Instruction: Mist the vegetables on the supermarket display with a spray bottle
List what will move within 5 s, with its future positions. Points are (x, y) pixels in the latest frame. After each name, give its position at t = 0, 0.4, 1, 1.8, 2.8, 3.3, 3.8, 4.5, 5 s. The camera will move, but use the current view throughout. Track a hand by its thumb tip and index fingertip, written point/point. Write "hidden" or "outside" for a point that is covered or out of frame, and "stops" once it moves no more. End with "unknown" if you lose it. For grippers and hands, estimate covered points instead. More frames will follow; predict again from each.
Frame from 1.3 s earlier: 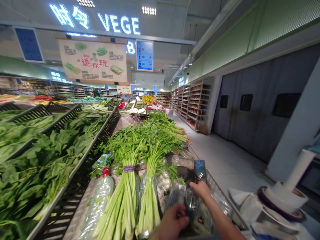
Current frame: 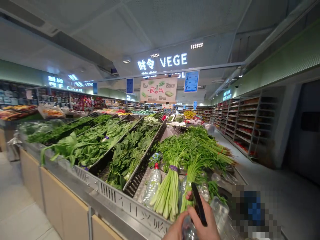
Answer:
clear spray bottle with black nozzle: (193, 219) outside (175, 237) (175, 201) (175, 219) outside outside outside outside
right hand: (189, 205)/(188, 194) (188, 235)/(187, 219) (175, 219)/(179, 206) (175, 175)/(176, 173) (174, 190)/(173, 184) (191, 219)/(191, 209) outside/(192, 229) (189, 210)/(189, 204) (179, 204)/(181, 198)

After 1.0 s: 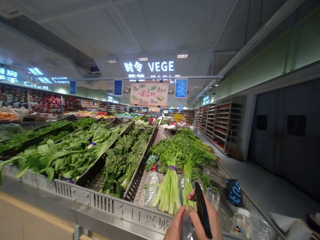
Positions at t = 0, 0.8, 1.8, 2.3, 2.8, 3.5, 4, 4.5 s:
clear spray bottle with black nozzle: (193, 219) (185, 193) (187, 208) outside outside (200, 231) (193, 224) (188, 222)
right hand: (190, 205)/(190, 195) (181, 171)/(181, 169) (181, 184)/(179, 180) (200, 205)/(198, 197) (202, 222)/(200, 213) (197, 198)/(195, 194) (188, 195)/(188, 190) (183, 195)/(182, 190)

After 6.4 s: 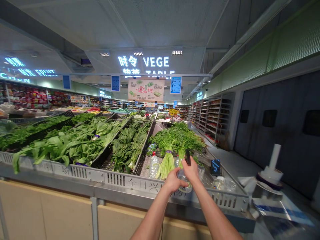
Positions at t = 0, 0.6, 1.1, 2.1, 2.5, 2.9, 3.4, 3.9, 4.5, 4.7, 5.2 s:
clear spray bottle with black nozzle: (186, 175) (194, 178) (193, 179) (189, 187) (186, 185) (178, 179) (169, 170) (169, 168) (172, 166) stops
left hand: (188, 187)/(184, 169) (197, 191)/(192, 172) (196, 192)/(191, 173) (192, 200)/(188, 180) (189, 199)/(186, 178) unknown
right hand: (184, 159)/(183, 158) (194, 162)/(193, 160) (191, 163)/(190, 161) (188, 169)/(187, 168) (185, 169)/(184, 166) (176, 163)/(175, 161) (167, 157)/(166, 154) (167, 154)/(166, 151) (169, 151)/(168, 150) (169, 150)/(168, 148) (171, 151)/(171, 149)

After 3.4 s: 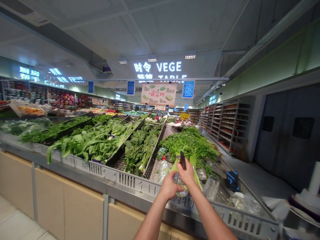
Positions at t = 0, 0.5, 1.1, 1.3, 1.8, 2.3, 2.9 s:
clear spray bottle with black nozzle: (181, 178) (181, 175) (184, 173) (184, 171) (186, 172) (194, 174) (204, 181)
left hand: (183, 191)/(178, 171) (183, 187)/(178, 168) (186, 183)/(180, 166) (186, 181)/(180, 164) (188, 183)/(182, 165) (197, 183)/(191, 165) (209, 194)/(202, 174)
right hand: (179, 163)/(178, 161) (180, 161)/(178, 157) (181, 158)/(181, 156) (181, 157)/(180, 154) (183, 157)/(183, 155) (192, 155)/(192, 153) (203, 164)/(202, 162)

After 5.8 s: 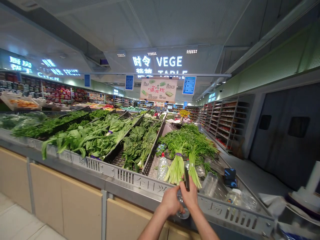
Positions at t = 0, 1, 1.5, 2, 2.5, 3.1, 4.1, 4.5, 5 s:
clear spray bottle with black nozzle: (183, 198) (182, 185) (181, 173) (181, 174) (185, 171) (191, 172) (194, 172) (194, 172) (204, 175)
left hand: (184, 216)/(183, 192) (183, 203)/(178, 176) (184, 186)/(179, 166) unknown
right hand: (182, 181)/(182, 176) (182, 170)/(183, 164) (179, 157)/(179, 155) (178, 157)/(177, 155) (183, 155)/(182, 153) (189, 155)/(189, 153) (193, 154)/(193, 152) (193, 156)/(192, 153) (204, 159)/(203, 156)

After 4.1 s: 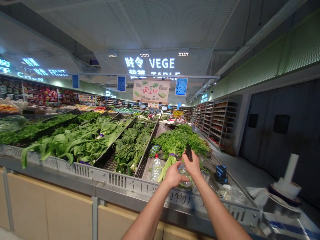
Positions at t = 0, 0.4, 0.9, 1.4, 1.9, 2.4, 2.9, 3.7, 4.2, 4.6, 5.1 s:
clear spray bottle with black nozzle: (186, 171) (186, 171) (195, 173) (198, 175) (200, 176) (197, 174) (194, 173) (183, 172) (178, 172) (179, 170) (181, 171)
left hand: (190, 182)/(182, 162) (189, 183)/(182, 163) (199, 187)/(191, 165) (202, 188)/(195, 166) (203, 189)/(197, 168) (201, 187)/(194, 167) (197, 186)/(190, 165) (186, 185)/(180, 164) (181, 184)/(177, 165) (182, 182)/(176, 163) (185, 184)/(179, 163)
right hand: (184, 154)/(184, 152) (184, 155)/(184, 153) (194, 158)/(194, 155) (197, 158)/(197, 156) (200, 159)/(199, 159) (196, 157)/(196, 156) (192, 156)/(192, 154) (181, 156)/(181, 154) (176, 155)/(175, 154) (176, 154)/(176, 152) (179, 155)/(179, 153)

